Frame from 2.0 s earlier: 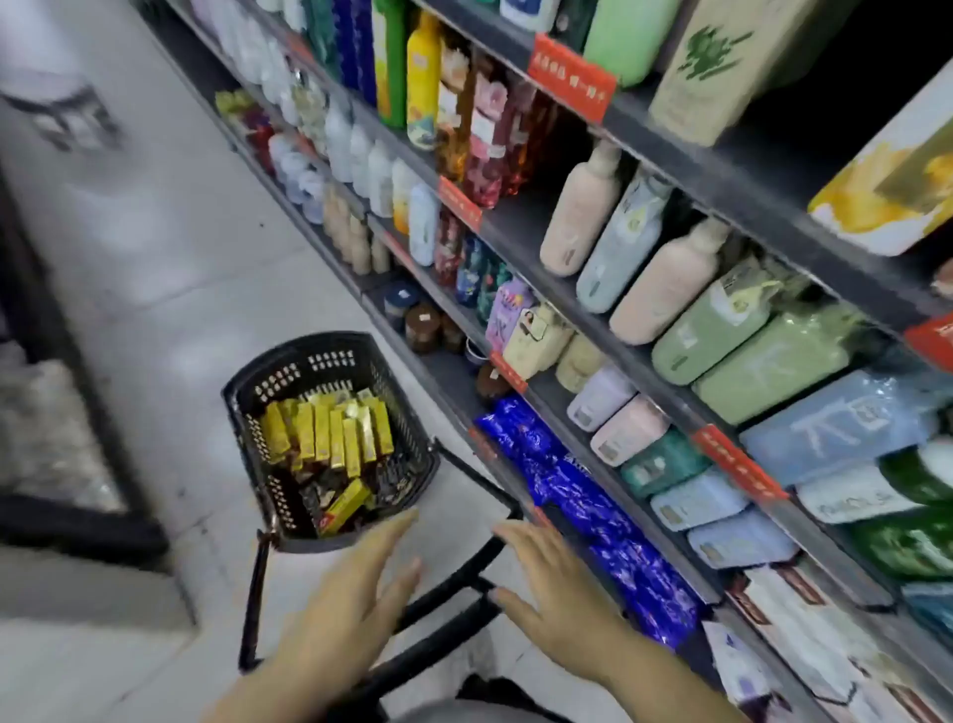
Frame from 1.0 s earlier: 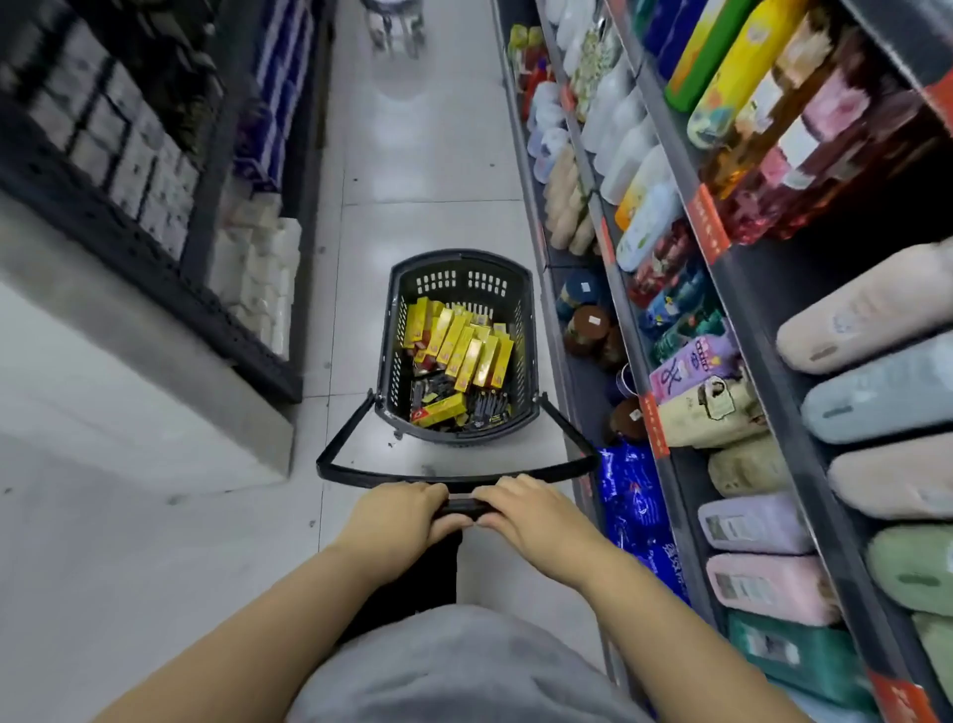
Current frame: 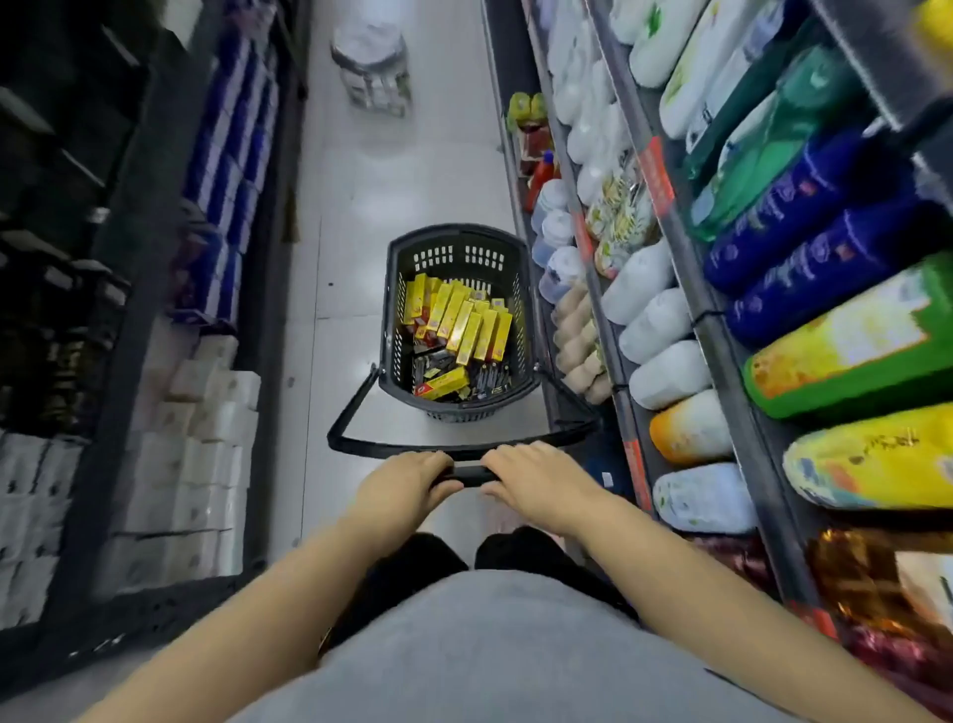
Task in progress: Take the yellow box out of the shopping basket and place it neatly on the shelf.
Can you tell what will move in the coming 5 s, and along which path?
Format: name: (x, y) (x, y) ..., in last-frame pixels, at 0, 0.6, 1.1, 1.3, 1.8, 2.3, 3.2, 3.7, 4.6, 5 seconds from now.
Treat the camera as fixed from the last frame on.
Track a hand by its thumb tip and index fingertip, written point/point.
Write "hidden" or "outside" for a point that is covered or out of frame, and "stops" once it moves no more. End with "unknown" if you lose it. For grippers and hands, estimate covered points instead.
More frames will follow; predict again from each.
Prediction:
black shopping basket: (459, 321) (432, 115) (441, 19) outside outside outside outside outside outside outside
left hand: (462, 476)/(450, 470) (443, 203)/(426, 209) (443, 67)/(431, 80) (459, 32)/(447, 46) outside outside outside outside outside outside
right hand: (478, 482)/(489, 465) (453, 213)/(460, 213) (449, 82)/(456, 84) (465, 44)/(469, 48) outside outside outside outside outside outside

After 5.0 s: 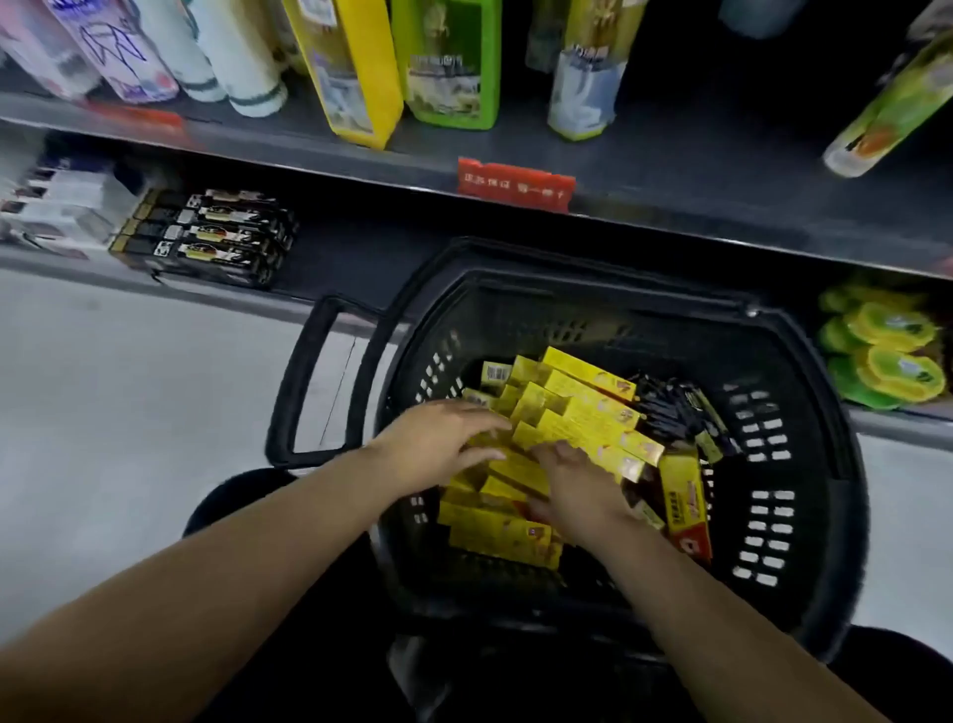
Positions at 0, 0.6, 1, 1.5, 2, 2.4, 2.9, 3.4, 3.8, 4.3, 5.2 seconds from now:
yellow box with red end: hidden (535, 459) (502, 435) (502, 425) (508, 417) (508, 414) (553, 398) (531, 353) (331, 291) (235, 326) (261, 307)
yellow box with red end: hidden hidden (547, 448) (555, 440) (537, 434) (536, 430) (581, 410) (562, 367) (371, 296) (251, 314) (273, 294)
yellow box with red end: (608, 432) (608, 432) (608, 432) (608, 432) (608, 432) (579, 434) (622, 442) (591, 385) (450, 330) (319, 267) (297, 293)
left hand: (506, 450)/(513, 419) (542, 432)/(531, 398) (527, 410)/(510, 392) (528, 401)/(515, 377) (536, 397)/(526, 383) (542, 405)/(521, 376) (584, 381)/(564, 357) (569, 337)/(543, 319) (368, 270)/(383, 295) (231, 292)/(231, 304) (251, 284)/(257, 286)
right hand: (527, 495)/(530, 443) (528, 431)/(540, 439) (543, 467)/(545, 422) (546, 462)/(570, 441) (534, 416)/(549, 436) (571, 459)/(580, 424) (612, 427)/(626, 420) (583, 352)/(593, 310) (460, 281)/(462, 274) (324, 262)/(350, 247) (247, 271)/(251, 246)

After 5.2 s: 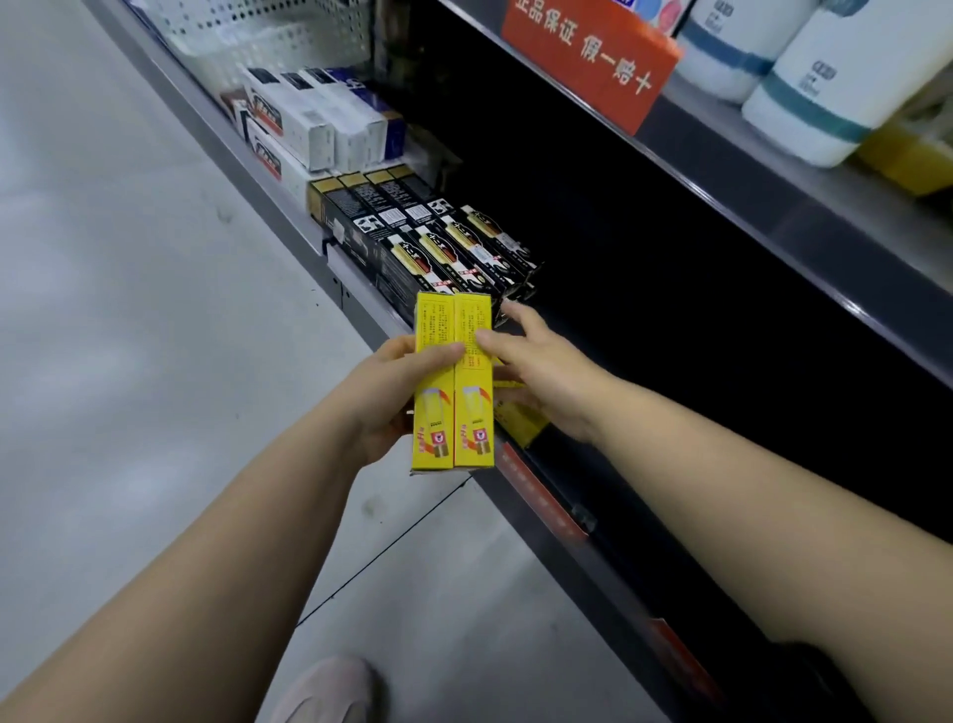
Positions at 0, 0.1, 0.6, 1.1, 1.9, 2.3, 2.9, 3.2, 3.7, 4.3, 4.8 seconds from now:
yellow box with red end: (433, 382) (442, 381) (448, 396) (470, 393) (547, 350) (536, 353) (520, 346) stops
yellow box with red end: (474, 382) (483, 381) (557, 365) (515, 368) stops
yellow box with red end: (515, 414) (515, 414) (515, 414) (515, 414) (493, 390) (492, 390) (478, 365) stops
left hand: (466, 351)/(454, 351) (474, 351)/(472, 352) (454, 361)/(457, 369) (472, 362)/(470, 364) (498, 390)/(493, 361) (503, 396)/(489, 355) outside/(939, 568) outside outside outside outside
right hand: (473, 328)/(491, 298) (474, 337)/(494, 278) (576, 337)/(595, 344) (523, 397)/(537, 357) (563, 370)/(576, 343) (546, 389)/(565, 350) (952, 610)/(906, 565) outside outside outside outside

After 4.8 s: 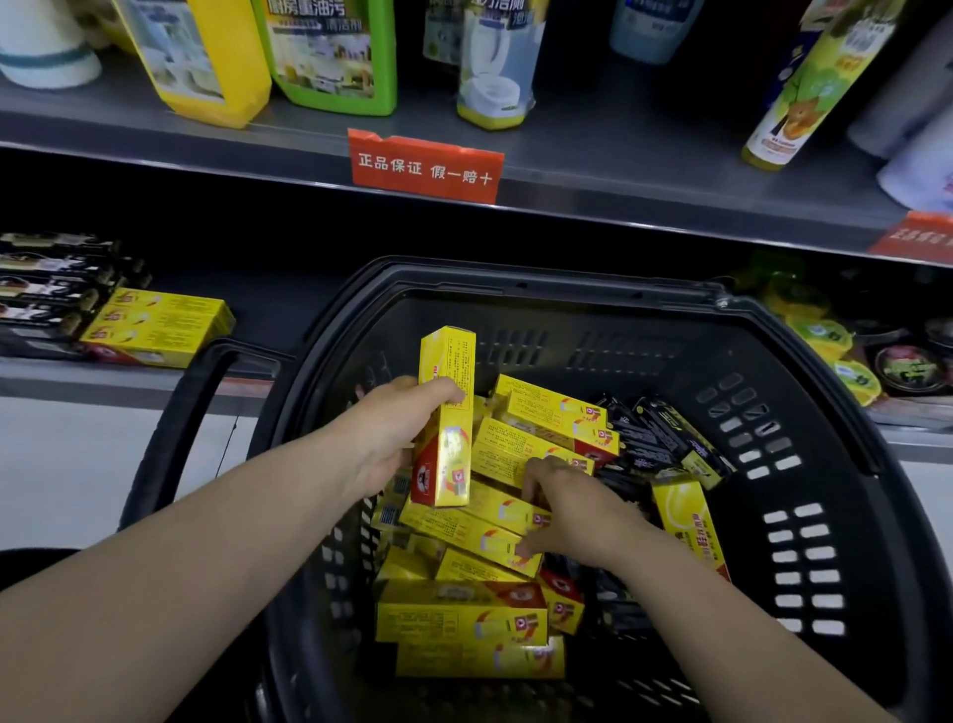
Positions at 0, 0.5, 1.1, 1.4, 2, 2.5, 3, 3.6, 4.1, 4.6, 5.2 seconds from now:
yellow box with red end: (445, 417) (436, 414) (439, 437) (447, 437) (452, 409) (145, 349) (230, 365) (173, 321) (105, 364) (117, 344) (135, 336)
yellow box with red end: (499, 507) (515, 485) (478, 435) (487, 439) (498, 403) (205, 330) (280, 343) (208, 297) (127, 336) (132, 318) (173, 315)
yellow box with red end: (691, 526) (691, 526) (691, 526) (697, 548) (547, 407) (343, 311) (356, 279) (281, 265) (186, 268) (169, 287) (175, 294)
left hand: (462, 396)/(455, 398) (451, 391)/(453, 403) (504, 437)/(470, 414) (511, 450)/(481, 413) (524, 395)/(496, 368) (207, 317)/(199, 308) (279, 328)/(283, 335) (203, 282)/(208, 291) (110, 328)/(114, 332) (121, 310)/(119, 311) (142, 307)/(160, 305)
right hand: (515, 551)/(524, 498) (538, 491)/(533, 472) (542, 463)/(537, 443) (680, 544)/(674, 473) (512, 328)/(521, 311) (376, 231)/(405, 247) (377, 248)/(391, 261) (296, 254)/(322, 262) (217, 273)/(218, 247) (155, 293)/(166, 291) (133, 282)/(114, 253)

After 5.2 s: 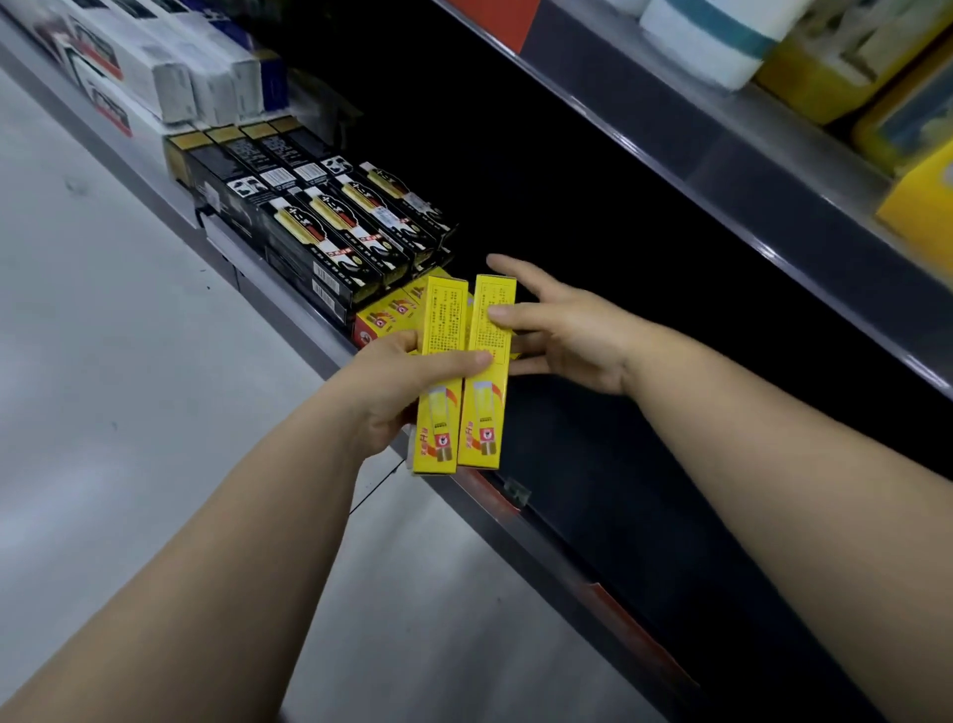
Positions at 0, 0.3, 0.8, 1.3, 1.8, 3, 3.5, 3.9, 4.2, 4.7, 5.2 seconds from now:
yellow box with red end: (441, 376) (403, 354) (419, 346) (480, 308) (499, 285) stops
yellow box with red end: (487, 371) (545, 278) (486, 302) stops
left hand: (487, 360)/(481, 349) (419, 314)/(421, 324) (424, 321)/(418, 329) (394, 282)/(407, 313) (446, 373)/(444, 336) outside outside outside outside outside outside
right hand: (486, 313)/(481, 263) (577, 257)/(581, 281) (516, 326)/(519, 312) (500, 332)/(519, 299) (532, 325)/(529, 291) outside outside outside outside outside outside

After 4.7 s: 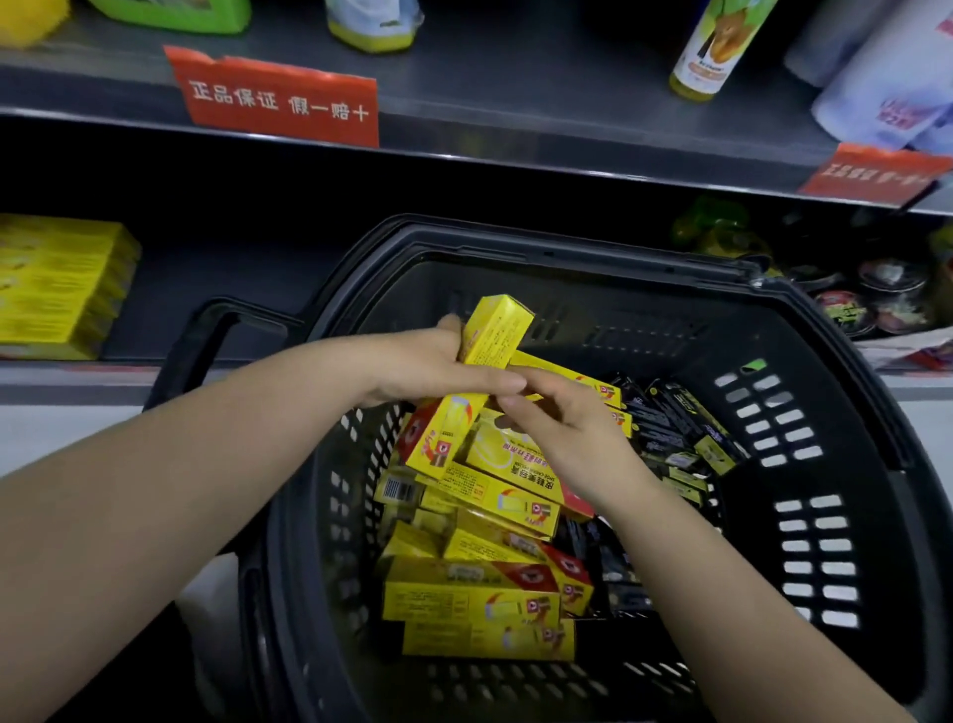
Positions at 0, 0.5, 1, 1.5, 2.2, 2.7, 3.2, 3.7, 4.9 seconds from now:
yellow box with red end: (469, 385) (459, 361) (296, 328) outside outside outside outside outside outside
yellow box with red end: (491, 498) (478, 464) (363, 353) (39, 290) outside outside outside outside outside
left hand: (525, 381)/(476, 339) (505, 349)/(489, 329) (350, 293)/(382, 297) outside outside outside outside outside (369, 315)/(399, 300)
right hand: (502, 391)/(480, 376) (478, 490)/(495, 457) (358, 283)/(382, 320) (3, 214)/(62, 240) (48, 328)/(50, 289) outside (15, 278)/(37, 253) outside/(27, 256) (503, 388)/(495, 357)

